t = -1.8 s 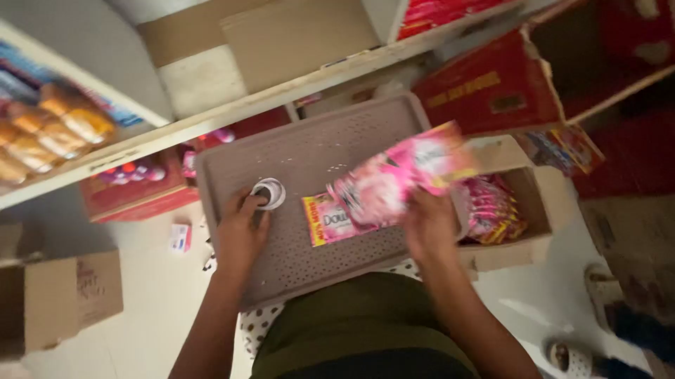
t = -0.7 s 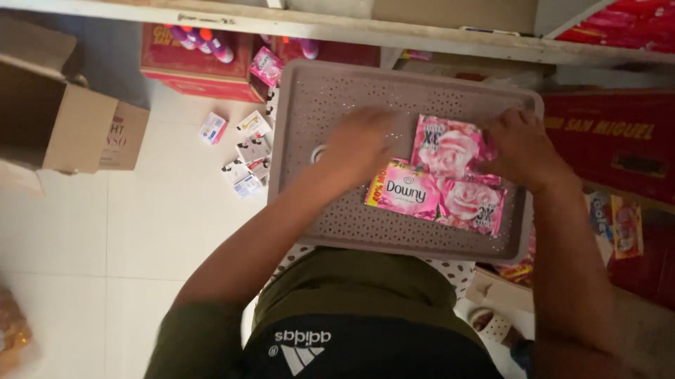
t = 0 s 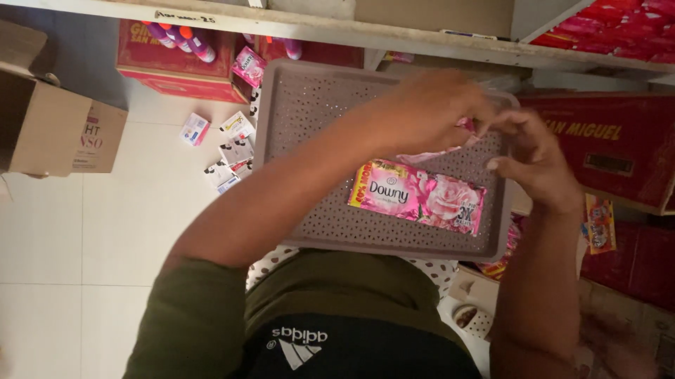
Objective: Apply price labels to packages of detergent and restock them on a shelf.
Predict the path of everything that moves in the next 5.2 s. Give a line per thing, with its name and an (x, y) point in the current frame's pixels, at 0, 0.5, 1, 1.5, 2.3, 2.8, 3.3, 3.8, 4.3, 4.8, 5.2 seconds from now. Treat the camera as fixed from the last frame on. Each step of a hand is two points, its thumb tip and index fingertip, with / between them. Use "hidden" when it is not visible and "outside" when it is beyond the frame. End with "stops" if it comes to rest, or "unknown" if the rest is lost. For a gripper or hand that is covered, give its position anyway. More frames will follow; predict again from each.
pink Downy sachet: (418, 196) (418, 196) (418, 196) (418, 196) (400, 216) (412, 212) (407, 162) (365, 127) (355, 104) (360, 116) (349, 129)
pink Downy sachet: (448, 142) (417, 140) (425, 136) (373, 131) stops
clear pen with black cap: hidden hidden (478, 227) (486, 234) (497, 167) (521, 211) (533, 199) (638, 66) (534, 19) (674, 84) (573, 146)
left hand: (470, 140)/(472, 132) (401, 112)/(393, 104) (374, 107)/(375, 98) (390, 138)/(385, 127) (406, 193)/(406, 181) (414, 200)/(423, 190) (440, 145)/(449, 133) (427, 90)/(449, 64) (401, 51)/(416, 13) (415, 51)/(426, 44) (418, 47)/(433, 42)
right hand: (488, 166)/(494, 127) (490, 139)/(491, 119) (523, 256)/(514, 226) (485, 237)/(488, 222) (530, 177)/(507, 170) (502, 168)/(493, 168) (515, 147)/(519, 150) (562, 25)/outside (456, 47)/(451, 23) (660, 6)/outside (521, 40)/(530, 62)

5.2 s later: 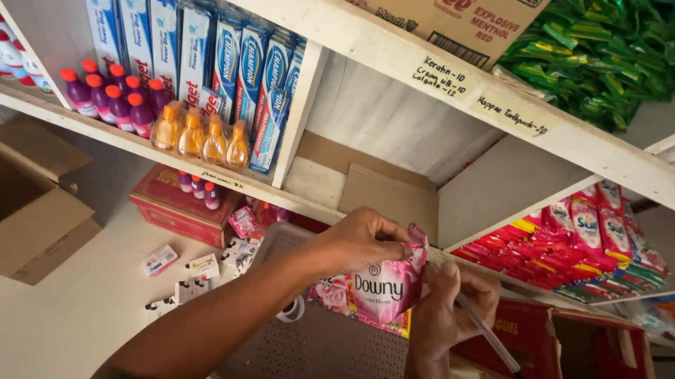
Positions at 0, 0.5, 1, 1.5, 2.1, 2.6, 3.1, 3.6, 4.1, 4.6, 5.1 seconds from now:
pink Downy sachet: (390, 280) (390, 294) (355, 363) (354, 371) stops
clear pen with black cap: (483, 328) (545, 313) (432, 360) (402, 378) outside outside stops
left hand: (407, 255)/(413, 255) (405, 275)/(415, 272) (347, 347)/(348, 338) (351, 349)/(343, 333) (352, 358)/(348, 350) (346, 354)/(347, 350) stops
right hand: (454, 268)/(459, 279) (545, 289)/(516, 291) (421, 342)/(410, 343) (373, 343)/(375, 355) (375, 348)/(376, 360) stops

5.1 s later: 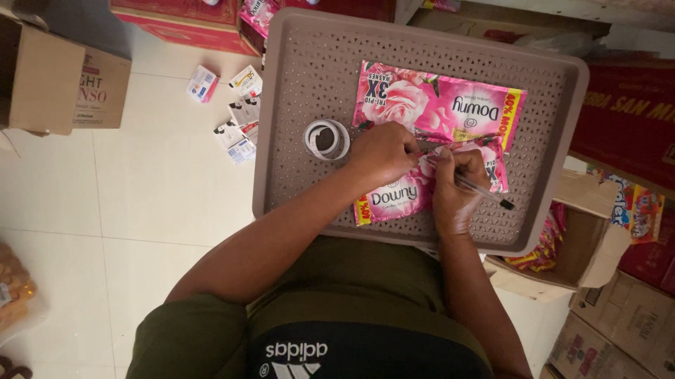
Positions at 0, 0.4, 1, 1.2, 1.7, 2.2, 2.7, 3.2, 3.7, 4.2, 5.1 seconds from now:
pink Downy sachet: (424, 184) (423, 184) (424, 186) (423, 187) (426, 185) (432, 207) (505, 113) outside outside outside outside
clear pen with black cap: (478, 189) (476, 189) (478, 191) (477, 191) (542, 183) (532, 179) (574, 47) outside outside outside outside
left hand: (413, 162)/(413, 157) (413, 162)/(413, 157) (415, 164)/(413, 158) (413, 164)/(412, 158) (417, 166)/(422, 162) (453, 200)/(463, 195) (421, 115)/(429, 82) outside outside outside outside
right hand: (446, 151)/(449, 166) (445, 151)/(448, 165) (446, 152)/(449, 166) (444, 152)/(446, 167) (529, 148)/(526, 142) (500, 198)/(491, 173) (619, 105)/(619, 94) outside outside outside outside

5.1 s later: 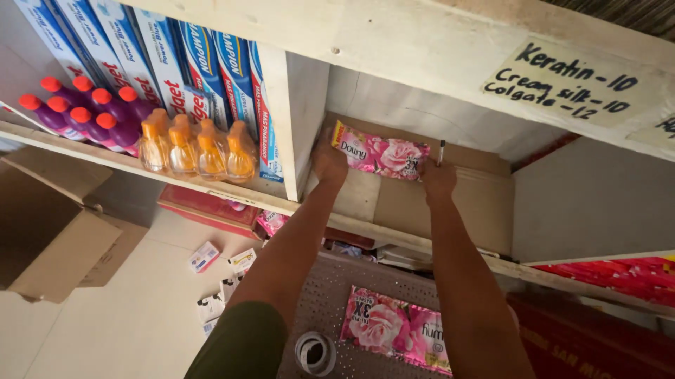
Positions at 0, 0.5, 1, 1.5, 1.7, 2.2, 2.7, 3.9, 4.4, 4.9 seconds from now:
pink Downy sachet: (381, 153) (374, 143) (375, 140) (368, 151) (370, 157) (361, 177) stops
roll of white price labels: (314, 353) (314, 353) (314, 353) (314, 353) (314, 353) (314, 353) (314, 353) (328, 341) (311, 337) (323, 329)
clear pen with black cap: (441, 154) (461, 190) (524, 265) (487, 230) (488, 227) (498, 229) outside hidden (329, 352) (377, 334)
white marker pen: (493, 254) (493, 254) (493, 254) (493, 254) (493, 254) (512, 240) outside hidden hidden hidden
left hand: (333, 147)/(328, 127) (383, 185)/(382, 156) (381, 188)/(383, 160) (373, 197)/(374, 171) (372, 204)/(374, 178) (373, 214)/(377, 189) (347, 212)/(344, 209) (322, 359)/(328, 318) (298, 346)/(302, 310) (318, 339)/(320, 325)
right hand: (426, 159)/(422, 166) (449, 197)/(443, 189) (528, 268)/(528, 258) (494, 239)/(494, 231) (490, 236)/(494, 227) (503, 245)/(507, 238) outside outside/(458, 358) (332, 351)/(325, 323) (340, 338)/(338, 324)

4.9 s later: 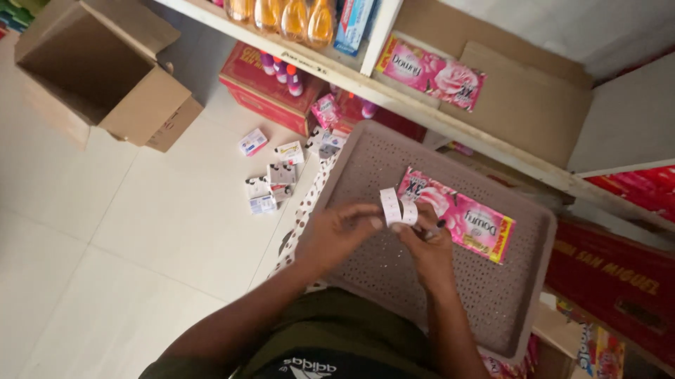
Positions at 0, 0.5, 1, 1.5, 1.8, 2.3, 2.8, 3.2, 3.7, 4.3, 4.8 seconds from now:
roll of white price labels: (393, 206) (396, 212) (378, 215) (362, 225) (384, 201) (380, 193) (403, 166) (391, 152) stops
clear pen with black cap: (432, 228) (429, 252) (433, 269) (423, 284) (417, 273) (421, 261) (441, 234) (412, 155) (436, 236) (437, 249) (431, 251)
left hand: (375, 223)/(376, 213) (389, 218)/(382, 197) (376, 200)/(374, 197) (367, 204)/(367, 203) (379, 194)/(387, 189) (389, 227)/(391, 226) (384, 208)/(387, 210) (362, 186)/(366, 187) (395, 201)/(401, 193) (418, 196)/(418, 211) (418, 197)/(413, 213)
right hand: (394, 226)/(394, 215) (405, 237)/(411, 225) (406, 260)/(403, 252) (400, 271)/(400, 263) (399, 261)/(398, 252) (400, 247)/(400, 238) (418, 230)/(416, 220) (395, 165)/(408, 135) (407, 211)/(417, 198) (420, 210)/(437, 206) (423, 215)/(429, 213)

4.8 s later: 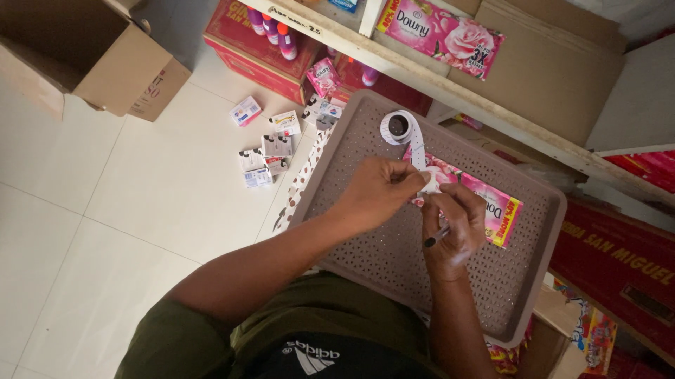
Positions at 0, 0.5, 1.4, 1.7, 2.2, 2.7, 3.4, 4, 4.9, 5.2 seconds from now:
pink Downy sachet: (466, 195) (466, 195) (477, 205) (477, 208) (476, 240) (476, 252) (453, 242) (464, 242) stops
clear pen with black cap: (437, 236) (431, 231) (585, 254) (597, 281) (611, 300) (551, 281) (527, 237) (517, 238) (503, 229) (501, 229)
left hand: (425, 177)/(419, 194) (392, 158)/(394, 166) (464, 169)/(474, 160) (473, 184)/(482, 151) (450, 255)/(447, 265) (467, 216)/(476, 206) (435, 209)/(443, 200) (459, 222)/(457, 219) (456, 225)/(454, 219) (455, 226)/(451, 220)
right hand: (430, 196)/(437, 196) (420, 206)/(422, 201) (546, 235)/(547, 233) (559, 257)/(563, 256) (576, 271)/(581, 271) (516, 260)/(516, 258) (491, 231)/(489, 229) (480, 232)/(478, 229) (471, 227)/(469, 224) (469, 228)/(467, 225)

